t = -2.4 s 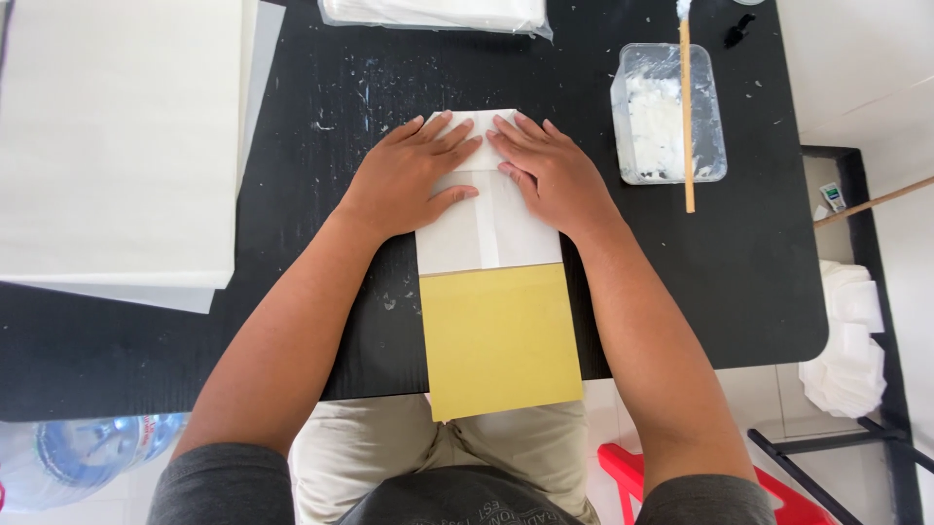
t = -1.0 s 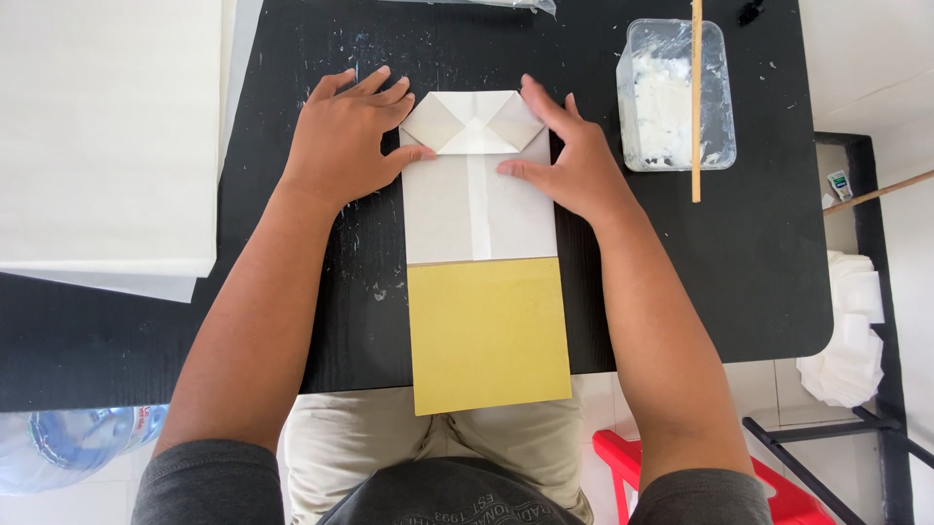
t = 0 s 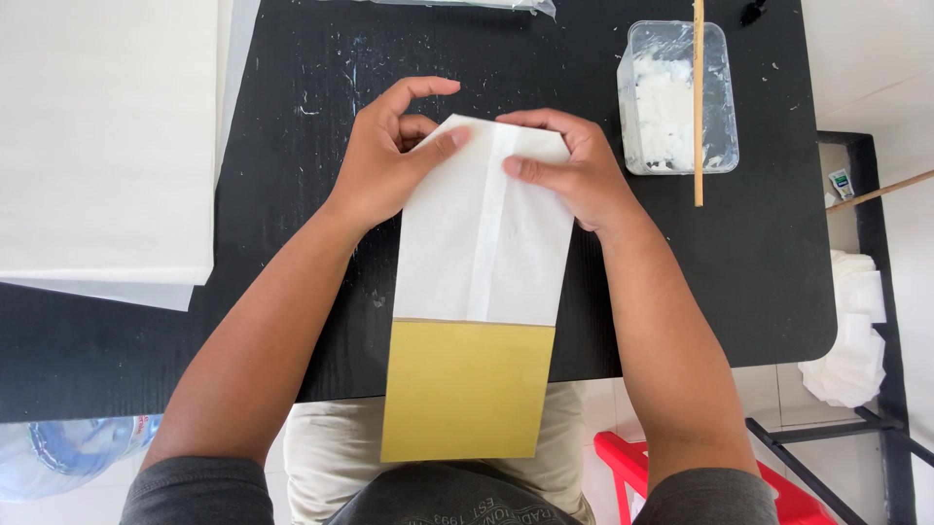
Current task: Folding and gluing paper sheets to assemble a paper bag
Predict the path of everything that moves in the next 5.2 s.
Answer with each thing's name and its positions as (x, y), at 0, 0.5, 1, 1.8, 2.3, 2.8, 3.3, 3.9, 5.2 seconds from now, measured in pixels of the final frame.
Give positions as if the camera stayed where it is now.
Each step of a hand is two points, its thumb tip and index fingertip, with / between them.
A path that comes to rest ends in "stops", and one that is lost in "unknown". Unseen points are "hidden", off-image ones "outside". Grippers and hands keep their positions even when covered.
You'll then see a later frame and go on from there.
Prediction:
yellow cardboard template: (474, 330) (413, 126) (349, 43) (314, 40) (125, 51) (243, 28) (252, 27) (271, 17) (325, 30)
white paper bag: (486, 222) (539, 85) (494, 67) (477, 60) (773, 28) (562, 21) (637, 14) outside outside
left hand: (461, 129)/(456, 92) (444, 155)/(441, 118) (280, 115)/(253, 70) (209, 38)/outside (58, 29)/outside (130, 58)/(167, 55) (138, 59)/(162, 50) (170, 58)/(167, 37) (237, 50)/(240, 35)
right hand: (501, 166)/(500, 129) (618, 74)/(622, 45) (617, 76)/(619, 98) (580, 99)/(560, 111) (824, 62)/(814, 52) (583, 112)/(608, 38) (612, 92)/(653, 35) (594, 27)/outside (493, 63)/(483, 81)

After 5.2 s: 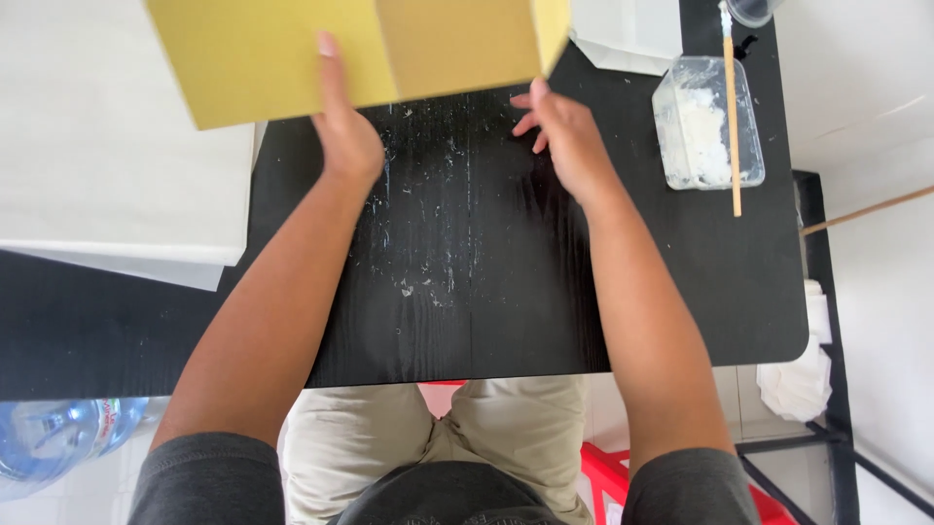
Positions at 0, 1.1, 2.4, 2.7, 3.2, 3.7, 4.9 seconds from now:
yellow cardboard template: (382, 36) (460, 190) (446, 203) stops
white paper sheet: (109, 139) (109, 139) (65, 90) (102, 103) (105, 95) (114, 92) (438, 322)
left hand: (318, 46)/(302, 33) (229, 262)/(207, 173) (128, 192)/(122, 165) (162, 206)/(152, 183) (98, 185)/(122, 179) (21, 192)/(49, 195) (130, 292)/(143, 263)
right hand: (544, 79)/(521, 96) (500, 149)/(533, 88) (359, 86)/(349, 35) outside outside outside (727, 266)/(737, 243)

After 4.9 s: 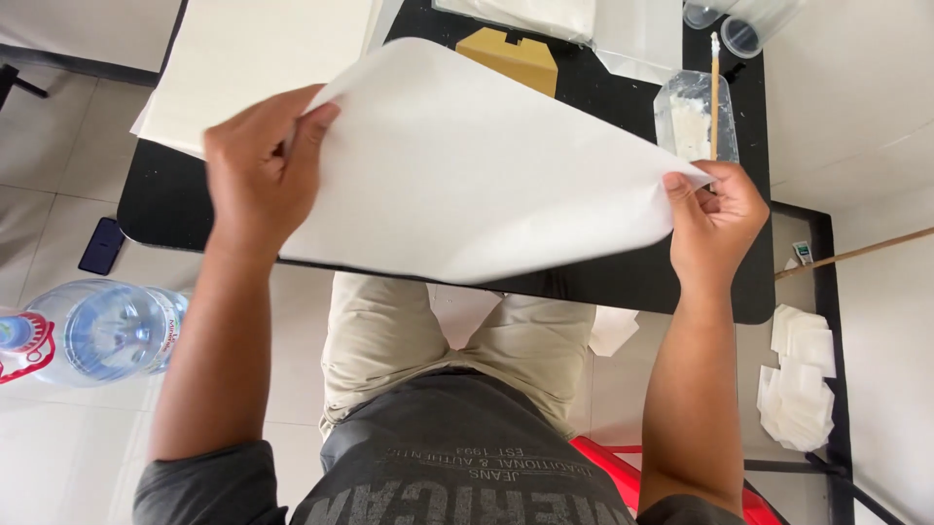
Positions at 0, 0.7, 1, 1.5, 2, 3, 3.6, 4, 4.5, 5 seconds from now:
yellow cardboard template: (508, 61) (508, 61) (508, 61) (500, 176) (474, 158) (517, 116) (509, 146) (505, 157) (500, 169) (501, 171)
white paper sheet: (474, 168) (534, 99) (510, 105) (516, 112) (511, 106) (572, 98) stops
left hand: (324, 102)/(328, 92) (414, 31)/(387, 70) (425, 35)/(405, 68) (472, 22)/(476, 7) (384, 6)/outside (482, 18)/(478, 29) (485, 53)/(492, 33) (485, 66)/(490, 45) (481, 75)/(481, 51) (483, 69)/(487, 56)
right hand: (668, 171)/(682, 166) (658, 91)/(675, 64) (571, 135)/(572, 117) (564, 146)/(566, 126) (557, 146)/(564, 122) (561, 143)/(573, 116) (570, 139)/(578, 113) (577, 139)/(575, 112) unknown

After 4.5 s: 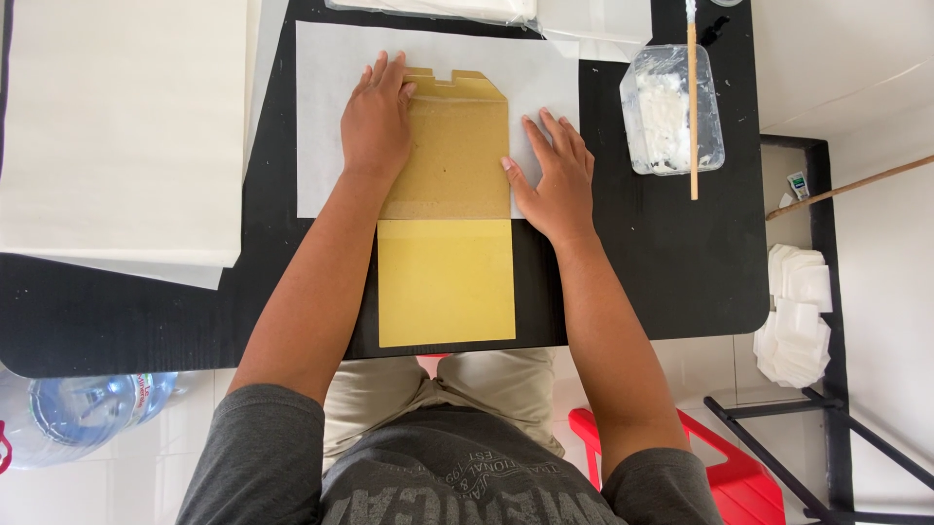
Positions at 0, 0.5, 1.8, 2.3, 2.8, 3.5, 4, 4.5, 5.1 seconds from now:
yellow cardboard template: (444, 206) (444, 207) (424, 212) stops
white paper sheet: (517, 109) (517, 109) (517, 109) (436, 53) (422, 53) (372, 54) (403, 46) (368, 50) (433, 89)
left hand: (405, 88)/(400, 57) (405, 84)/(408, 63) (477, 157)/(464, 97) (480, 155)/(468, 98) (480, 156)/(468, 99) (476, 155)/(467, 100) (476, 154)/(467, 97) (461, 137)/(464, 94) (452, 117)/(446, 74)

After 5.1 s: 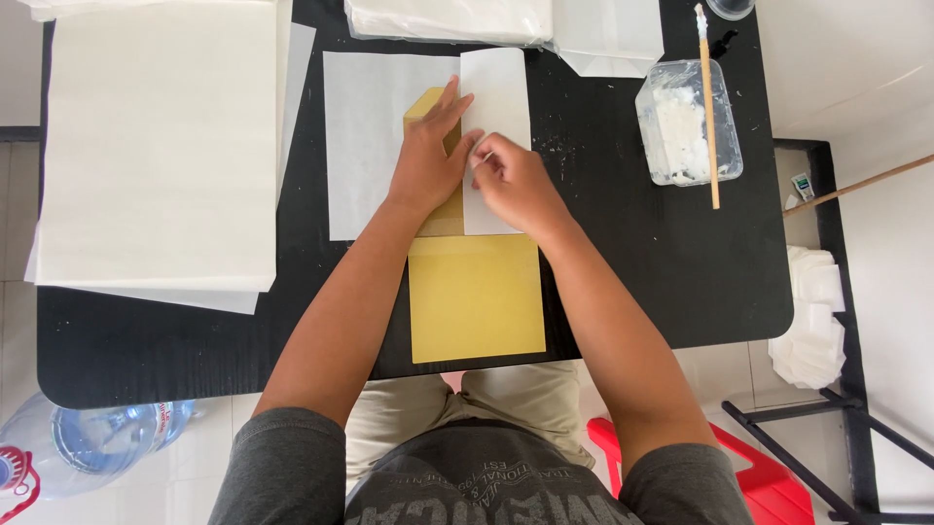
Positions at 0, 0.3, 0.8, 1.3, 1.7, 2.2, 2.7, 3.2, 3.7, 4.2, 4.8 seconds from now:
white paper sheet: (482, 117) (493, 133) (531, 133) (531, 133) (531, 133) (531, 133) (531, 133) (485, 92) (496, 103) (489, 103) (497, 108)
left hand: (477, 136)/(470, 95) (483, 154)/(473, 98) (478, 155)/(507, 120) (527, 198)/(514, 142) (518, 201)/(512, 135) (519, 199)/(514, 136) (478, 166)/(471, 127) (419, 128)/(381, 81) (417, 114)/(363, 73) (427, 129)/(379, 86) (437, 126)/(385, 77)
right hand: (481, 167)/(479, 173) (504, 212)/(529, 170) (524, 259)/(542, 220) (532, 191)/(545, 161) (519, 118)/(533, 79) (528, 104)/(548, 62) (506, 128)/(514, 88) stops

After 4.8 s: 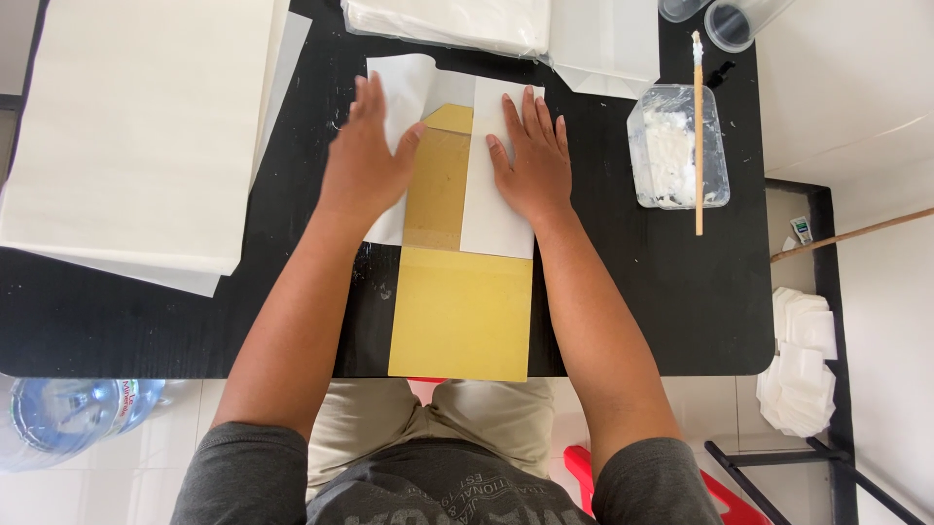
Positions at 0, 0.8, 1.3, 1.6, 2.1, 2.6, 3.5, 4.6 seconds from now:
white paper sheet: (430, 90) (432, 90) (406, 129) (388, 155) (391, 158) (415, 186) (511, 218) (499, 195)
left hand: (419, 127)/(372, 73) (416, 143)/(367, 105) (394, 131)/(361, 136) (361, 135)/(341, 114) (361, 141)/(343, 126) (377, 99)/(353, 136) (469, 139)/(460, 159) (480, 174)/(479, 121)

